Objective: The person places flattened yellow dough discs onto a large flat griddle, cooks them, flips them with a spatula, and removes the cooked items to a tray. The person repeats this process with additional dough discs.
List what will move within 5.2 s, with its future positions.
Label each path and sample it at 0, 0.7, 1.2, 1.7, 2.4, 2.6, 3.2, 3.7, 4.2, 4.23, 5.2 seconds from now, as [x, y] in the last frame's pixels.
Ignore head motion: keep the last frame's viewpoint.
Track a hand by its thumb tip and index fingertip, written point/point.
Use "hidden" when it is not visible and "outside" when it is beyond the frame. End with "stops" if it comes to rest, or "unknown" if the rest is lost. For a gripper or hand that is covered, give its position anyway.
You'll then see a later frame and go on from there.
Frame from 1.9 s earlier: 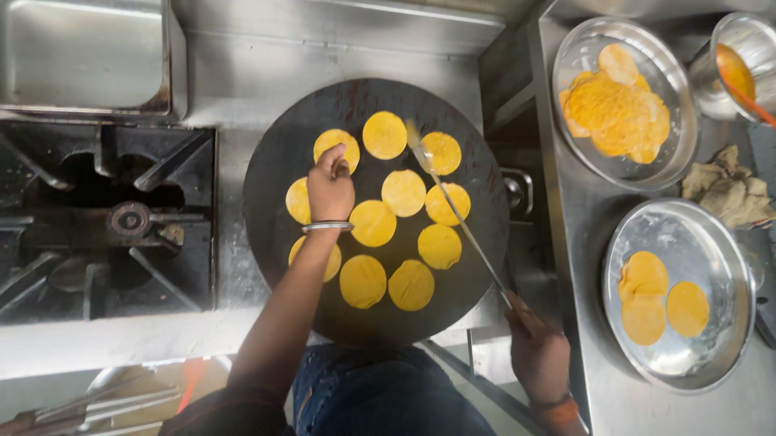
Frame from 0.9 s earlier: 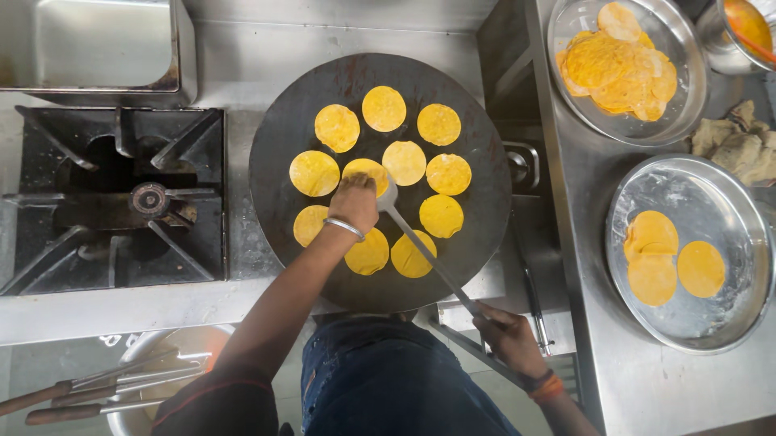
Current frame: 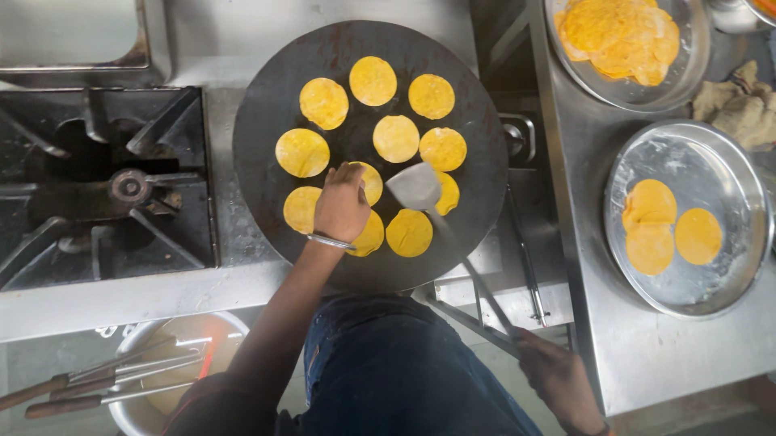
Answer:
long metal spatula: [470, 269] [462, 218] [493, 221] [493, 247] [527, 305] [514, 296] [522, 279] [539, 286] [518, 330] [515, 327] [524, 292]
yellow dough disc: [443, 194] [443, 194] [443, 194] [443, 194] [443, 194] [443, 194] [466, 173] [443, 194] [445, 184] stops
yellow dough disc: [409, 233] [409, 233] [409, 233] [409, 233] [409, 233] [409, 233] [409, 233] [409, 233] [409, 233] [409, 233] [429, 236]
yellow dough disc: [364, 183] [364, 183] [364, 183] [366, 179] [377, 164] [367, 169] stops
yellow dough disc: [395, 138] [411, 105] [399, 132] stops
left hand: [359, 184]/[363, 167] [407, 139]/[410, 113] [368, 171]/[372, 150] [379, 202]/[369, 179] [397, 185]/[381, 163] [424, 194]/[416, 174] [461, 214]/[456, 188] [449, 224]/[441, 198] [395, 208]/[396, 199] [397, 214]/[399, 205] [416, 252]/[414, 239]
right hand: [523, 348]/[517, 333] [497, 294]/[499, 278] [530, 323]/[533, 310] [527, 343]/[532, 325] [581, 409]/[578, 387] [564, 376]/[559, 359] [582, 380]/[580, 359] [569, 383]/[575, 366] [602, 424]/[587, 395] [597, 418]/[583, 390] [600, 393]/[592, 379]

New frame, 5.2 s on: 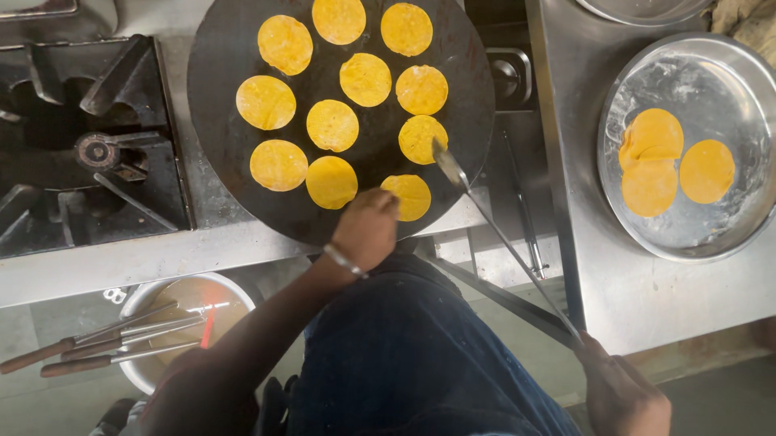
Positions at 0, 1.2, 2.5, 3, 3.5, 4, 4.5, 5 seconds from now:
long metal spatula: [512, 251] [437, 273] [485, 247] [412, 286] [387, 247] [381, 235] [443, 223] [480, 218]
yellow dough disc: [406, 197] [382, 180] [382, 180] [382, 180] [382, 180] [382, 180] [382, 180] [386, 174]
yellow dough disc: [279, 165] [279, 165] [279, 165] [279, 165] [279, 169] [245, 182] [278, 170] [257, 165]
left hand: [395, 216]/[394, 202] [340, 203]/[342, 189] [373, 217]/[345, 185] [258, 187]/[245, 172] [302, 186]/[293, 169] [265, 205]/[258, 194] [324, 203]/[292, 169] [407, 206]/[386, 170]
right hand: [590, 352]/[582, 338] [503, 338]/[495, 327] [528, 344]/[533, 328] [488, 351]/[481, 338] [443, 311]/[440, 298] [468, 304]/[450, 284] [494, 308]/[498, 295] [512, 316]/[523, 300]

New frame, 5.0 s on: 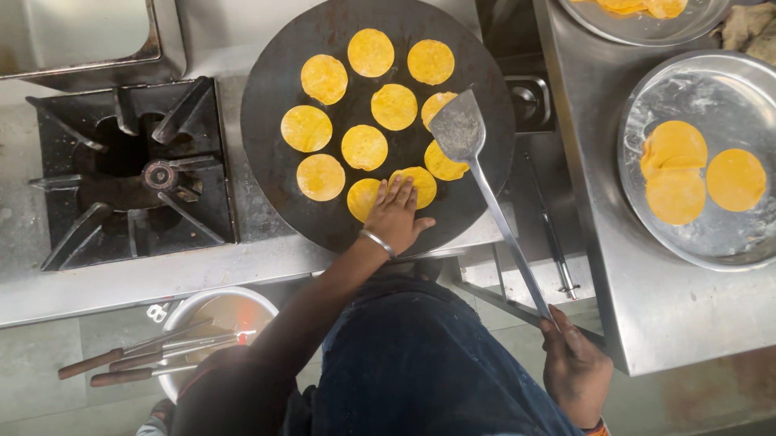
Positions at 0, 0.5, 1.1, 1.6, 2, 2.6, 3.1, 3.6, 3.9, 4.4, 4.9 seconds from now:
long metal spatula: [504, 228] [499, 226] [483, 191] [448, 100] [390, 87] [394, 90] [421, 143] [461, 212] [458, 231] [432, 194] [434, 195]
yellow dough disc: [415, 187] [397, 193] stops
yellow dough disc: [394, 107] [394, 107] [394, 107] [394, 107] [394, 107] [394, 107] [394, 107] [394, 107] [394, 107] [371, 104] [363, 104]
left hand: [432, 220]/[411, 188] [401, 226]/[368, 199] [402, 247]/[406, 243] [385, 234]/[388, 231] [368, 227]/[362, 221] [365, 230]/[359, 226] [360, 243]/[361, 239] [318, 213]/[315, 205] [337, 192]/[334, 181] [348, 196]/[346, 184] [324, 212]/[320, 201]
right hand: [543, 323]/[552, 307] [539, 318]/[546, 302] [513, 287]/[511, 289] [392, 179]/[394, 183] [360, 160]/[363, 165] [366, 151]/[368, 156] [446, 200]/[444, 202] [517, 293]/[522, 286] [512, 311]/[509, 302] [475, 263]/[467, 266] [479, 264]/[471, 256]

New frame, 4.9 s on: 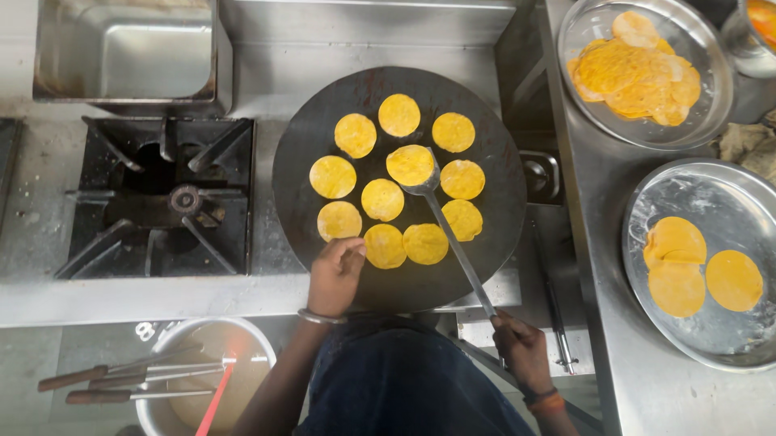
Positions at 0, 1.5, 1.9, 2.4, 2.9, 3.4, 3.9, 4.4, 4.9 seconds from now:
long metal spatula: [458, 251] [451, 261] [460, 261] [548, 233] [584, 282] [549, 259] [538, 259] [548, 257] [540, 261]
yellow dough disc: [424, 243] [424, 243] [424, 243] [424, 243] [424, 243] [424, 243] [424, 243] [418, 220] [437, 211]
yellow dough disc: [384, 246] [384, 246] [384, 246] [384, 246] [384, 246] [395, 242] [404, 164] [407, 170] [407, 170]
yellow dough disc: [382, 200] [374, 186] [406, 190] [527, 105] [628, 94] stops
yellow dough disc: [410, 165] [374, 182] [407, 186] [530, 100] [628, 92] stops
left hand: [363, 252]/[361, 241] [370, 194]/[370, 183] [392, 201]/[398, 183] [513, 112]/[521, 91] [415, 188]/[423, 173] [409, 270]/[396, 244] [434, 189]/[419, 164] [421, 255]/[402, 220] [405, 198]/[382, 172]
right hand: [496, 321]/[489, 312] [501, 325]/[498, 320] [504, 340]/[498, 333] [560, 329]/[551, 317] [572, 376]/[573, 367] [555, 366]/[560, 353] [548, 367]/[549, 355] stops

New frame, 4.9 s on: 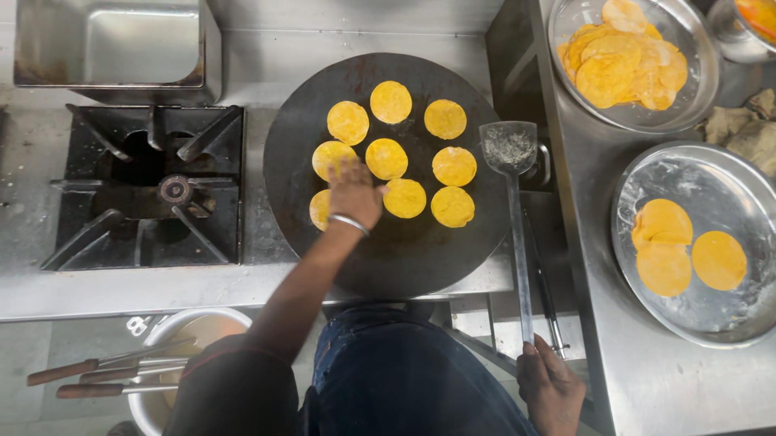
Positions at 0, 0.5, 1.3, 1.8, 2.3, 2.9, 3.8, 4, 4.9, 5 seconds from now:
long metal spatula: [519, 248] [509, 245] [523, 248] [502, 243] [507, 246] [510, 254] [482, 252] [501, 249] [500, 226] [480, 211]
yellow dough disc: [453, 166] [453, 166] [453, 166] [453, 166] [453, 166] [453, 166] [449, 160] [455, 155] [434, 180] [434, 180]
yellow dough disc: [452, 207] [452, 207] [433, 219] [429, 231] stops
yellow dough disc: [323, 210] [337, 211] [334, 234] stops
yellow dough disc: [333, 160] [333, 160] [333, 160] [333, 175] [319, 184] stops
left hand: [385, 189]/[361, 163] [347, 235]/[351, 220] [427, 246]/[437, 228] [345, 193]/[333, 177] [390, 219]/[382, 199] [405, 173]/[395, 154] [446, 183]/[446, 168] [440, 175]/[448, 162] [428, 164]/[427, 151] [426, 148]/[426, 138]
right hand: [529, 348]/[528, 337] [524, 352]/[523, 338] [534, 352]/[536, 340] [522, 347]/[520, 333] [523, 349]/[522, 334] [524, 351]/[523, 341] [504, 332]/[507, 321] [538, 350]/[541, 335] [527, 292]/[525, 287] [511, 280]/[510, 276]

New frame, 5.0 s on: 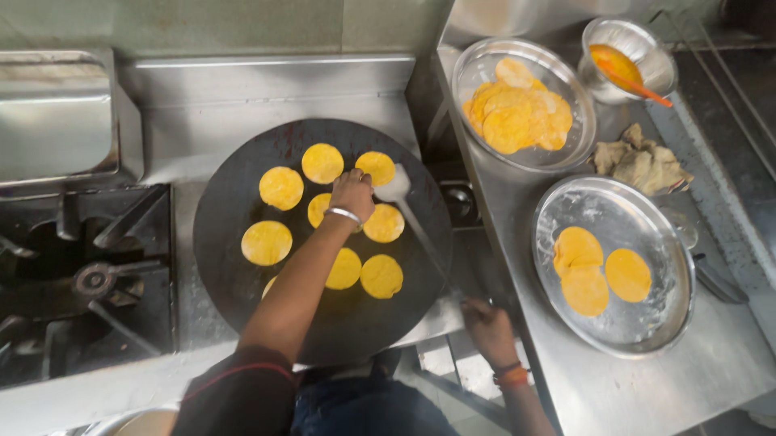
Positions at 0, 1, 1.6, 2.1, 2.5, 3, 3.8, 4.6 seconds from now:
long metal spatula: [428, 247] [405, 253] [384, 226] [404, 235] [360, 275] [344, 238] [396, 302] [360, 280]
yellow dough disc: [375, 168] [371, 184] stops
left hand: [369, 192]/[368, 183] [288, 210]/[286, 205] [341, 180]/[334, 167] [261, 203]/[262, 194] [235, 213]/[233, 205] [290, 197]/[286, 184] [231, 244]/[228, 230] [244, 268]/[243, 250]
right hand: [466, 311]/[465, 307] [448, 319]/[446, 308] [425, 282]/[425, 271] [446, 307]/[450, 291] [416, 344]/[412, 331] [392, 297]/[388, 284] [466, 369]/[459, 352] [447, 335]/[432, 323]

